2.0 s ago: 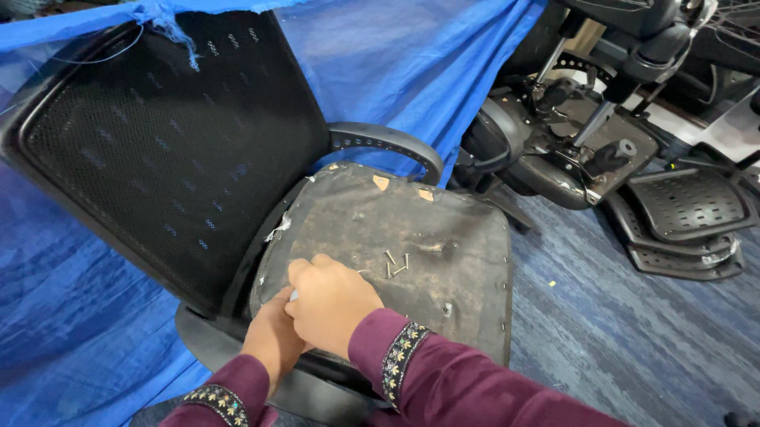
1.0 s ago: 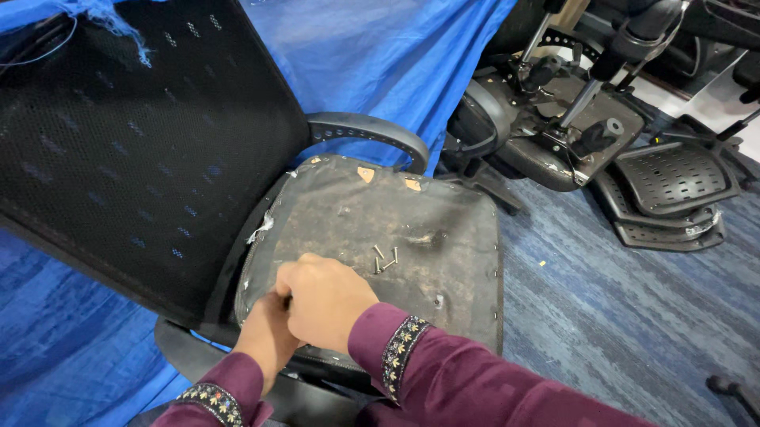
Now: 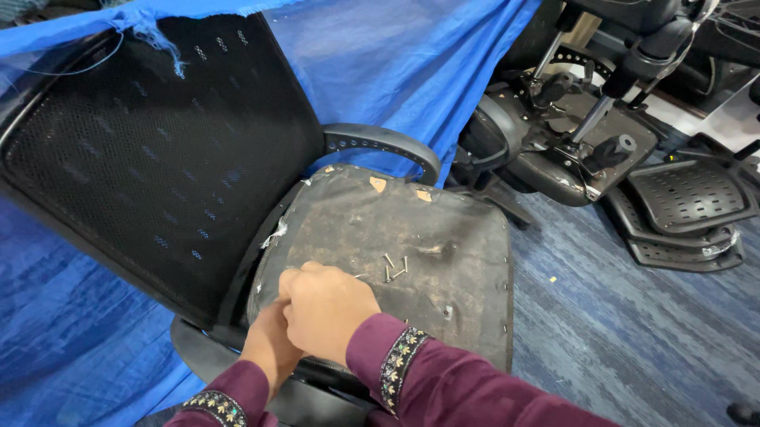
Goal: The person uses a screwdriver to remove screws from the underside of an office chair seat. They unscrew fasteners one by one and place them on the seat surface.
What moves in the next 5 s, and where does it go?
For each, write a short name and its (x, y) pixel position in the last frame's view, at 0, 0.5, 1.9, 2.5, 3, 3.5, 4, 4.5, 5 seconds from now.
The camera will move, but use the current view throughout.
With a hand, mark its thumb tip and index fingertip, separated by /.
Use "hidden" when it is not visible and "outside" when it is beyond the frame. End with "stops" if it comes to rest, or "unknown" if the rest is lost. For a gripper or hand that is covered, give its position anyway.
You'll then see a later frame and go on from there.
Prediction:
screwdriver with teal and black handle and grey cap: hidden hidden (304, 311) (300, 294) (294, 300) (305, 293) (312, 292) (316, 293) (319, 295)
left hand: (323, 324)/(307, 304) (323, 322)/(311, 298) (323, 318)/(317, 298) (318, 311)/(308, 292) (310, 308)/(304, 297) (314, 304)/(313, 297) (325, 306)/(317, 289) (315, 327)/(318, 293) (328, 317)/(324, 296)
right hand: (292, 313)/(294, 303) (294, 313)/(296, 303) (312, 321)/(301, 304) (301, 309)/(305, 291) (296, 315)/(297, 302) (301, 306)/(310, 290) (312, 303)/(312, 291) stops

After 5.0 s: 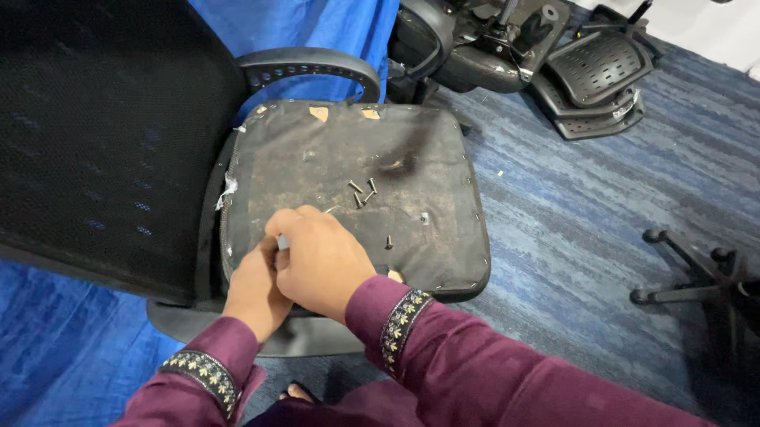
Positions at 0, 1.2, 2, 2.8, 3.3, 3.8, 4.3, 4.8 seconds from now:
screwdriver with teal and black handle and grey cap: (283, 243) (278, 256) (269, 256) (270, 254) hidden hidden hidden hidden
left hand: (299, 264)/(289, 244) (305, 269)/(289, 240) (301, 262)/(276, 236) (296, 270)/(275, 252) (344, 343)/(333, 353) (362, 402)/(354, 398) (355, 400)/(355, 400) unknown
right hand: (283, 254)/(272, 244) (282, 268)/(267, 245) (276, 263)/(262, 247) (279, 264)/(265, 248) (277, 271)/(260, 255) (289, 272)/(276, 245) (281, 269)/(270, 237) (291, 267)/(279, 248)

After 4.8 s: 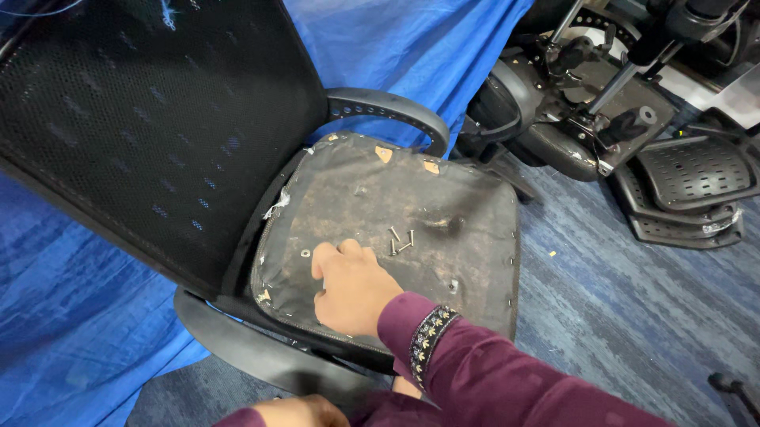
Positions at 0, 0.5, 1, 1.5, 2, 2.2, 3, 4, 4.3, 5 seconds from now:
screwdriver with teal and black handle and grey cap: hidden hidden (323, 279) (323, 274) (320, 264) (321, 278) (319, 259) (307, 268) (303, 276) (323, 265)
right hand: (325, 298)/(320, 275) (324, 298)/(319, 269) (326, 294)/(317, 270) (315, 289)/(319, 279) (318, 277)/(323, 265) (323, 289)/(313, 273) (320, 267)/(325, 254) (312, 278)/(310, 267) (313, 292)/(297, 274) (321, 274)/(327, 265)

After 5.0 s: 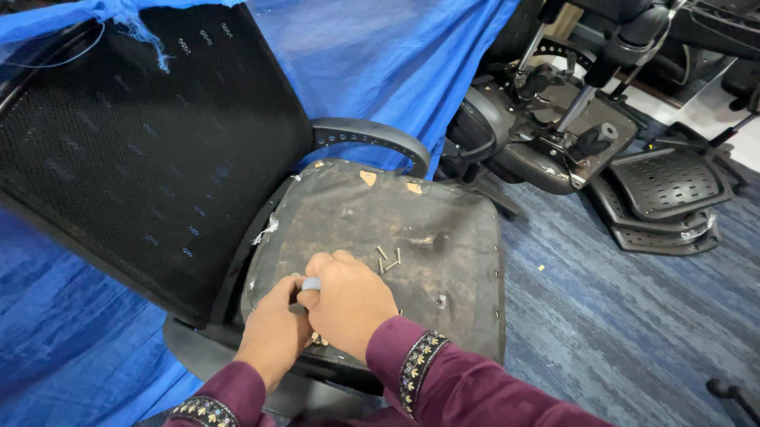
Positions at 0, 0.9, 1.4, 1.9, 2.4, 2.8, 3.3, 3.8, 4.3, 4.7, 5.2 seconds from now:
screwdriver with teal and black handle and grey cap: (310, 285) (316, 274) (314, 278) (311, 276) (316, 278) (297, 298) (285, 290) (284, 297) (284, 303) (289, 291) (286, 287)
left hand: (314, 312)/(313, 292) (315, 300)/(330, 285) (320, 301)/(332, 289) (321, 305)/(323, 282) (318, 302)/(317, 284) (316, 313)/(307, 287) (308, 309)/(309, 289) (306, 309)/(301, 304) (313, 320)/(307, 300) stops
right hand: (307, 292)/(312, 283) (316, 283)/(327, 276) (308, 293)/(314, 278) (312, 288)/(319, 277) (310, 292)/(329, 285) (302, 314)/(288, 286) (282, 304)/(286, 289) (291, 325)/(281, 302) (292, 322)/(287, 298) (293, 307)/(297, 288) (287, 306)/(301, 291)

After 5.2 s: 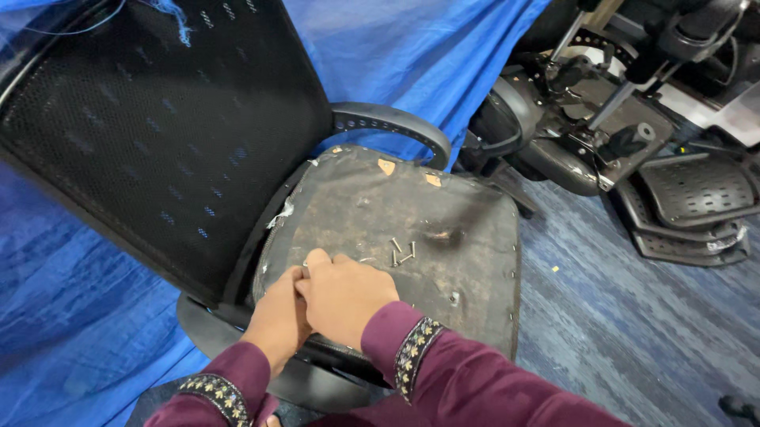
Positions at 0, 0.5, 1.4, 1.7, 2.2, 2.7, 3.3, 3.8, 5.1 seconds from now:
left hand: (326, 299)/(320, 282) (327, 298)/(315, 272) (331, 297)/(320, 282) (320, 287)/(311, 276) (316, 296)/(307, 279) (322, 302)/(321, 273) (328, 297)/(317, 266) (319, 292)/(305, 271) (320, 294)/(310, 271)
right hand: (307, 291)/(320, 277) (312, 290)/(321, 268) (319, 290)/(303, 274) (309, 289)/(303, 274) (298, 290)/(302, 276) (305, 292)/(296, 288) (310, 293)/(298, 279) (303, 280)/(302, 270) (308, 298)/(299, 285)

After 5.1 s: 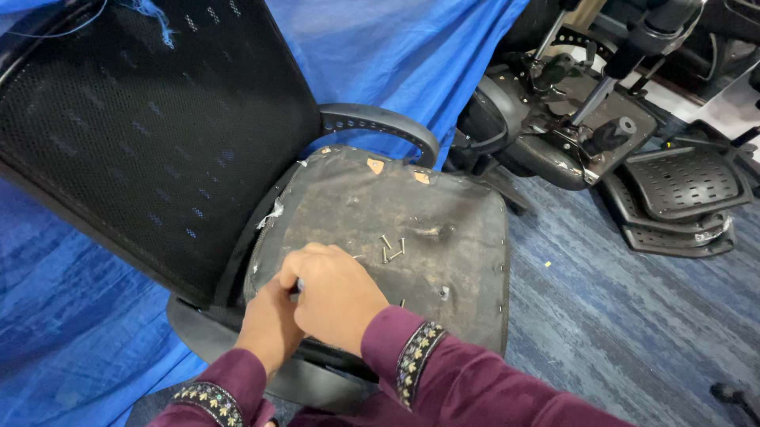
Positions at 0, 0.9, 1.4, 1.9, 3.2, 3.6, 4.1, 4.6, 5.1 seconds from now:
left hand: (314, 295)/(303, 273) (322, 295)/(311, 267) (326, 308)/(314, 272) (321, 294)/(305, 269) (314, 311)/(308, 286) (315, 303)/(303, 280) (313, 302)/(307, 280) (312, 299)/(296, 289) (319, 300)/(303, 280)
right hand: (300, 297)/(291, 285) (306, 293)/(295, 277) (307, 282)/(300, 275) (302, 286)/(294, 276) (305, 291)/(293, 283) (303, 291)/(294, 280) (299, 289)/(314, 274) (302, 296)/(307, 284) (306, 304)/(301, 285)

